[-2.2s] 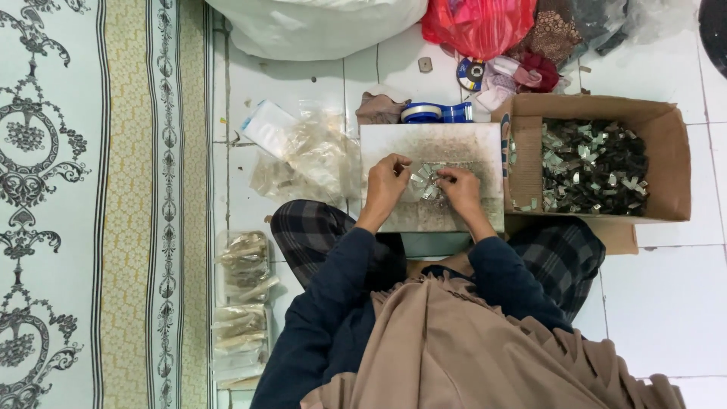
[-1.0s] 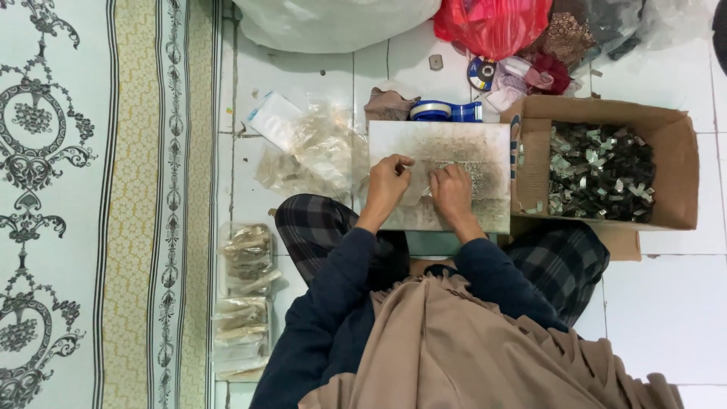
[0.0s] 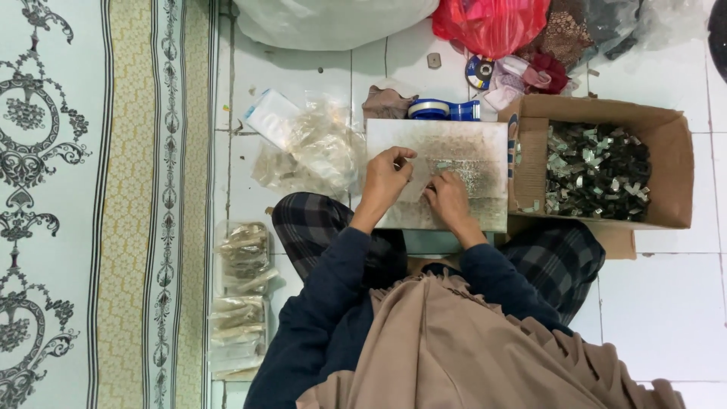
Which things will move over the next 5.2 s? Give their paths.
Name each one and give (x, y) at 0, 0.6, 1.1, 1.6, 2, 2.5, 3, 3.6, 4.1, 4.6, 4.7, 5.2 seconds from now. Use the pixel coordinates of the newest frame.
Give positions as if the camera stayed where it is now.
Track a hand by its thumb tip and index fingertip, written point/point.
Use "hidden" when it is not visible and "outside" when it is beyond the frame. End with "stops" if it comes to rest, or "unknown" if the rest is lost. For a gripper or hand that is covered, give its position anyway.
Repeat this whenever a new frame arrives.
small clear plastic bag: (418, 178) (419, 176) (425, 179) (430, 185) (427, 188) (422, 179) (427, 184) (426, 190) (416, 175) (427, 187) stops
left hand: (407, 165)/(413, 155) (404, 163)/(409, 155) (421, 161)/(425, 151) (417, 176)/(422, 169) (416, 175)/(420, 168) (406, 167)/(412, 157) (417, 172)/(422, 160) (416, 180)/(421, 172) (403, 164)/(406, 149) (416, 182)/(421, 171) (415, 184)/(419, 173) (412, 178)/(418, 167)
right hand: (425, 189)/(430, 184) (427, 164)/(427, 156) (436, 196)/(434, 185) (448, 184)/(445, 172) (437, 182)/(439, 167) (439, 195)/(441, 173) (436, 196)/(435, 191) (440, 186)/(434, 175) (447, 205)/(454, 186) (446, 200)/(442, 192) (455, 194)/(448, 185) (445, 184)/(438, 174)

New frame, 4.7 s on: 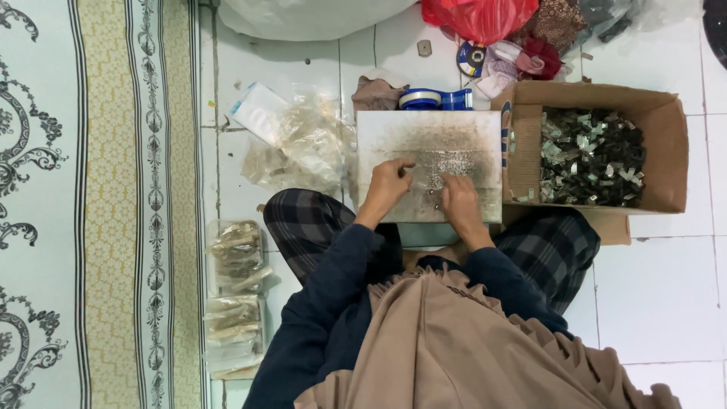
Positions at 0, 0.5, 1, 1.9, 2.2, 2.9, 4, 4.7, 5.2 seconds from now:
small clear plastic bag: (423, 180) (418, 179) (424, 154) (443, 156) (436, 153) (439, 159) (442, 141) (424, 150) (433, 167)
left hand: (406, 176)/(411, 164) (403, 170)/(409, 158) (409, 142)/(414, 126) (427, 146)/(431, 129) (421, 138)/(425, 117) (422, 147)/(427, 129) (421, 134)/(422, 108) (390, 167)/(401, 170) (415, 195)/(411, 189)
right hand: (448, 184)/(441, 176) (437, 175)/(430, 165) (439, 195)/(434, 187) (464, 146)/(464, 129) (446, 192)/(447, 178) (441, 196)/(440, 187) (421, 150)/(419, 162) (457, 131)/(448, 138) (470, 146)/(465, 151)

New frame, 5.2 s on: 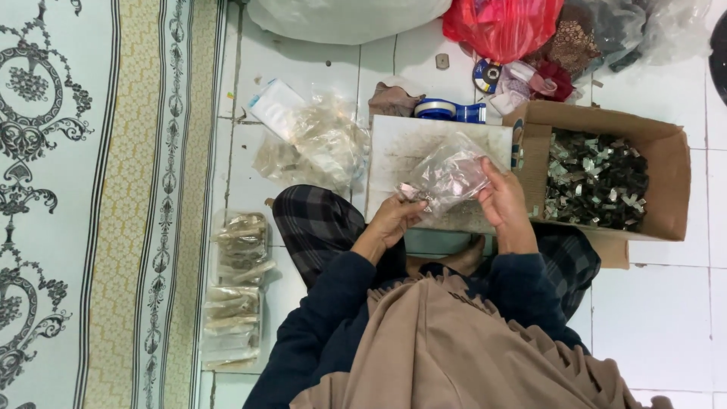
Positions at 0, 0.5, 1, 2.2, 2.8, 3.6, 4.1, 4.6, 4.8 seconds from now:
small clear plastic bag: (446, 176) (453, 179) (460, 173) (432, 205) (431, 196) (426, 180) (427, 184) stops
left hand: (426, 202)/(422, 196) (433, 220)/(432, 202) (442, 213)/(440, 199) (441, 207)/(443, 182) (431, 195)/(438, 193) (420, 210)/(425, 187) (424, 206)/(422, 198) (418, 204)/(418, 201) (417, 204)/(415, 202)
right hand: (485, 158)/(479, 163) (487, 148)/(479, 155) (470, 157)/(468, 141) (442, 234)/(437, 230) (444, 223)/(440, 216) (430, 171)/(445, 156) (425, 215)/(428, 190) (436, 203)/(433, 199) (442, 198)/(439, 199)

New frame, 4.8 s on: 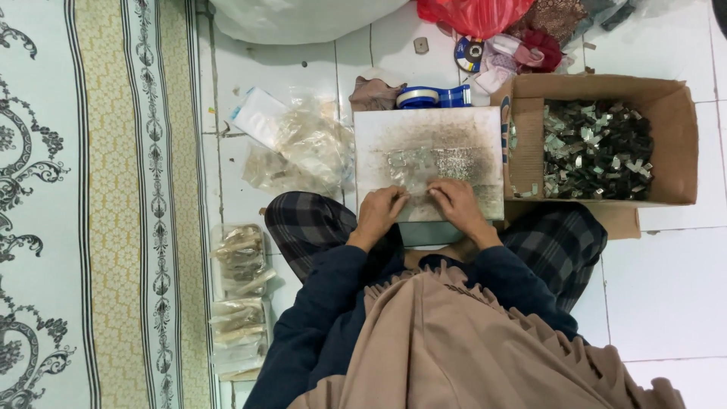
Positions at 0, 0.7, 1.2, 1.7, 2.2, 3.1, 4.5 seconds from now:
small clear plastic bag: (415, 178) (415, 171) (416, 179) (412, 173) (412, 172) (413, 162) (410, 160)
left hand: (406, 197)/(404, 194) (401, 174)/(400, 169) (407, 195)/(406, 184) (392, 179)/(394, 172) (402, 184)/(398, 175) (395, 170)/(403, 168) (394, 167)/(403, 165)
right hand: (431, 188)/(427, 188) (424, 168)/(432, 164) (426, 190)/(429, 180) (426, 167)/(426, 163) (427, 173)/(429, 166) (452, 128)/(455, 126) (462, 90)/(456, 83)

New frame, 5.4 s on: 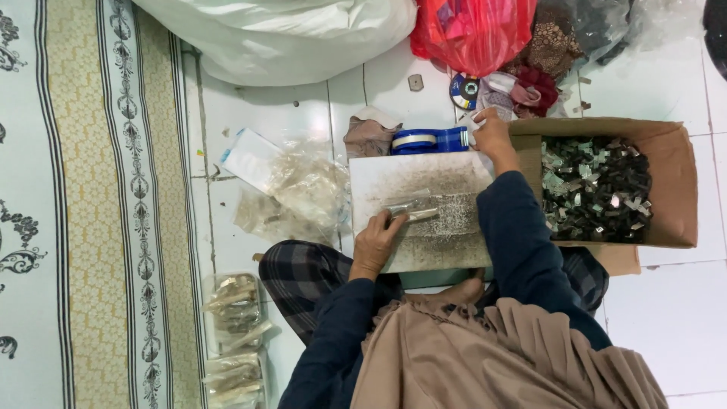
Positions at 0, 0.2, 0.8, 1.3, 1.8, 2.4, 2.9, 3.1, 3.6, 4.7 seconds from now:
small clear plastic bag: (411, 211) (411, 212) (412, 214) (414, 213) (410, 216) (409, 217) (408, 219) (411, 219) (383, 235) (226, 316)
strip of clear tape: (474, 128) (471, 128) (484, 129) (439, 214) (422, 210) (419, 209) (421, 211) hidden hidden hidden
left hand: (396, 221)/(403, 219) (395, 221)/(404, 218) (396, 221)/(404, 220) (396, 222)/(405, 219) (396, 222)/(403, 221) (396, 224)/(403, 223) (401, 231)/(404, 225) (399, 228)/(403, 223) (373, 236)/(374, 232) (224, 320)/(224, 306)
right hand: (477, 130)/(477, 121) (476, 132)/(478, 123) (481, 130)/(483, 123) (433, 219)/(445, 206) (416, 216)/(428, 205) (411, 214)/(424, 199) (409, 216)/(432, 192) (417, 220)/(436, 194) (396, 233)/(392, 226) (265, 302)/(262, 302)

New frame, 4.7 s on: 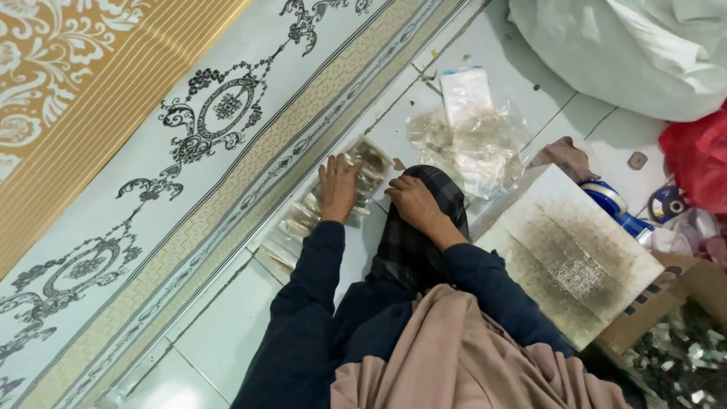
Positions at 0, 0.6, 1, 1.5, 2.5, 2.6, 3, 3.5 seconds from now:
brownish-pink and white wiping cloth: (565, 158) (565, 158) (565, 158) (580, 161) (570, 238) (585, 277) (553, 210) (563, 220)
left hand: (352, 177)/(359, 168) (479, 177)/(493, 170) (583, 192)/(579, 181) (602, 178)/(596, 169) (622, 249)/(621, 226) (628, 275)/(628, 244) (568, 220)/(576, 195) (588, 233)/(595, 201)
right hand: (391, 195)/(387, 193) (510, 192)/(508, 182) (582, 228)/(587, 214) (581, 230)/(587, 215) (618, 257)/(563, 241) (642, 252)/(608, 232) (599, 258)/(569, 224) (627, 265)/(590, 225)

